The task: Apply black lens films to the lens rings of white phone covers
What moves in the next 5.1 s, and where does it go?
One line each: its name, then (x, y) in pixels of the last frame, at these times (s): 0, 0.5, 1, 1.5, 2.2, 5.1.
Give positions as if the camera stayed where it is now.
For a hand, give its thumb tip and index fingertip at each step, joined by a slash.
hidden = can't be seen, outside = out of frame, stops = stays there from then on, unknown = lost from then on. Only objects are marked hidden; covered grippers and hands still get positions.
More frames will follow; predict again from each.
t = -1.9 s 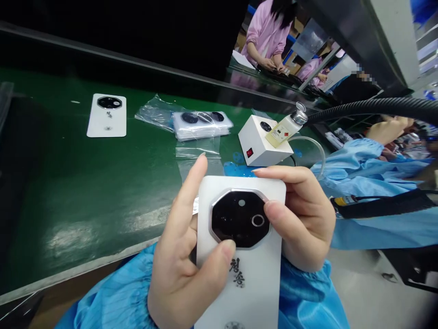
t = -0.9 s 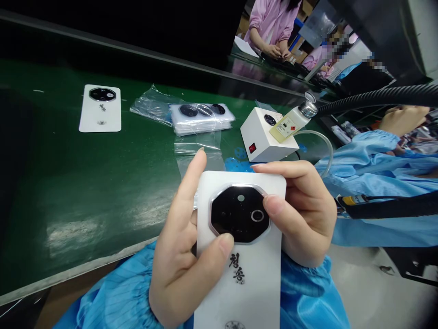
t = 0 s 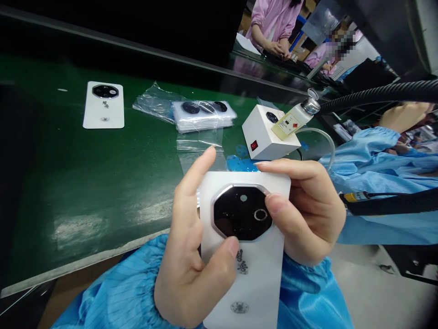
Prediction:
white phone cover with black lens: (242, 247) (231, 221) (214, 232) (197, 121) (265, 85) (265, 85)
empty clear plastic sheets: (198, 148) (198, 148) (198, 148) (198, 148) (198, 186) hidden
small white wipe: hidden hidden (245, 178) (245, 178) (227, 179) (240, 167)
left hand: (233, 227)/(211, 155) (243, 209)/(208, 148) (213, 211)/(202, 174) unknown
right hand: (271, 195)/(262, 167) (249, 189)/(247, 175) (216, 199)/(233, 202) (226, 87)/(222, 102) (221, 184)/(220, 167) (257, 153)/(248, 155)

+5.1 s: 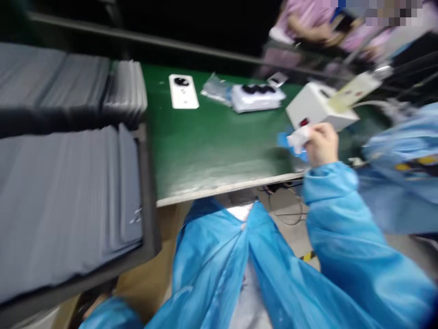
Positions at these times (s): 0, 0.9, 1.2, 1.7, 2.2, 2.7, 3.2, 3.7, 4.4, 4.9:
sheet of black lens films: (258, 90) (259, 90) (253, 93) (247, 96) (253, 96) (258, 116) (255, 138) (252, 144) stops
right hand: (323, 120)/(310, 125) (263, 102)/(264, 94) (242, 88)/(242, 81) (244, 88)/(243, 83) unknown

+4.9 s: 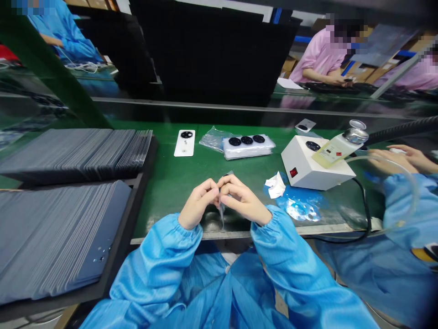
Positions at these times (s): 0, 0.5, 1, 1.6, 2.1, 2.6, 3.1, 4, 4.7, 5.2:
sheet of black lens films: (222, 197) (227, 196) (227, 191) (233, 187) (232, 206) (225, 208) stops
left hand: (219, 188)/(222, 195) (229, 199)/(227, 199) (233, 200)/(229, 203) (226, 193)/(229, 198) (222, 219)/(225, 224) (214, 247)/(223, 250) (200, 247)/(205, 252) (209, 252)/(211, 258) (210, 252)/(212, 258) (204, 253)/(205, 259)
right hand: (220, 198)/(221, 205) (225, 198)/(226, 202) (228, 199)/(230, 204) (236, 192)/(233, 199) (225, 234)/(235, 220) (233, 244)/(235, 248) (215, 251)/(213, 244) (212, 247)/(211, 252) (213, 247)/(212, 252) (224, 227)/(222, 230)

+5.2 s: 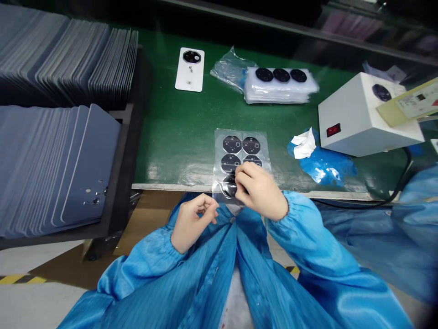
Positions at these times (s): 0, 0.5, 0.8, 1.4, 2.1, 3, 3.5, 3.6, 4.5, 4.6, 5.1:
sheet of black lens films: (241, 165) (234, 165) (234, 165) (235, 165) (231, 159) (268, 130) (271, 143) (272, 144) (264, 148) stops
clear protective liner: (240, 174) (248, 149) (247, 133) (251, 122) (237, 110) (285, 78) (286, 79) (285, 80) (285, 87) (289, 83) (289, 83)
left hand: (216, 205)/(216, 210) (203, 200)/(203, 204) (201, 199)/(202, 204) (207, 199)/(204, 206) (205, 195)/(206, 203) (281, 207)/(288, 184) (283, 214)/(286, 187) (283, 214)/(286, 187) unknown
right hand: (239, 182)/(236, 186) (260, 138)/(256, 137) (262, 121)/(259, 120) (272, 96)/(265, 97) (241, 106)/(234, 95) (274, 81)/(270, 62) (268, 85)/(265, 68) (267, 86)/(263, 69) (283, 124)/(276, 117) (278, 136)/(272, 129) (225, 181)/(214, 171)

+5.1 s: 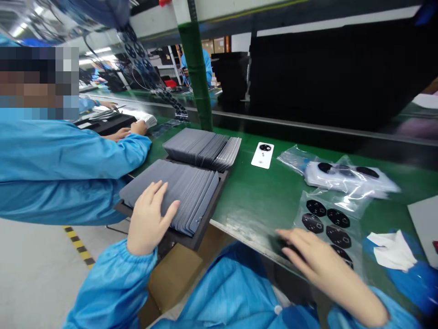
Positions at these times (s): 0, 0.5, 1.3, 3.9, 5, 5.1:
white phone cover with black lens: (263, 155) (263, 155) (263, 155) (178, 146) stops
left hand: (177, 205)/(172, 187) (183, 215)/(181, 195) (195, 221)/(169, 198) unknown
right hand: (283, 248)/(273, 235) (211, 245)/(205, 221) (211, 164)/(211, 163) (182, 147)/(186, 141) stops

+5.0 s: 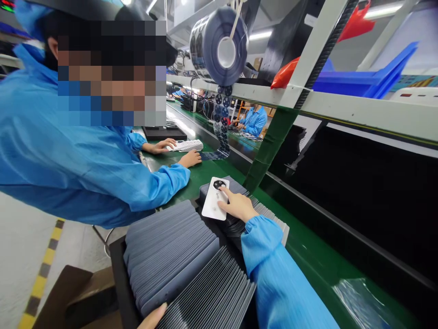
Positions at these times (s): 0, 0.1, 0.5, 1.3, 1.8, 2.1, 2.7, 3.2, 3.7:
stack of grey phone covers: hidden hidden hidden (200, 327) (202, 328) outside outside outside outside
right hand: (219, 202)/(225, 194) (219, 203)/(224, 193) (223, 198)/(224, 189) (240, 257)/(222, 243) (224, 251)/(218, 260) (225, 239)/(219, 256) (335, 321)/outside (330, 327)/(300, 301) outside/(320, 326)

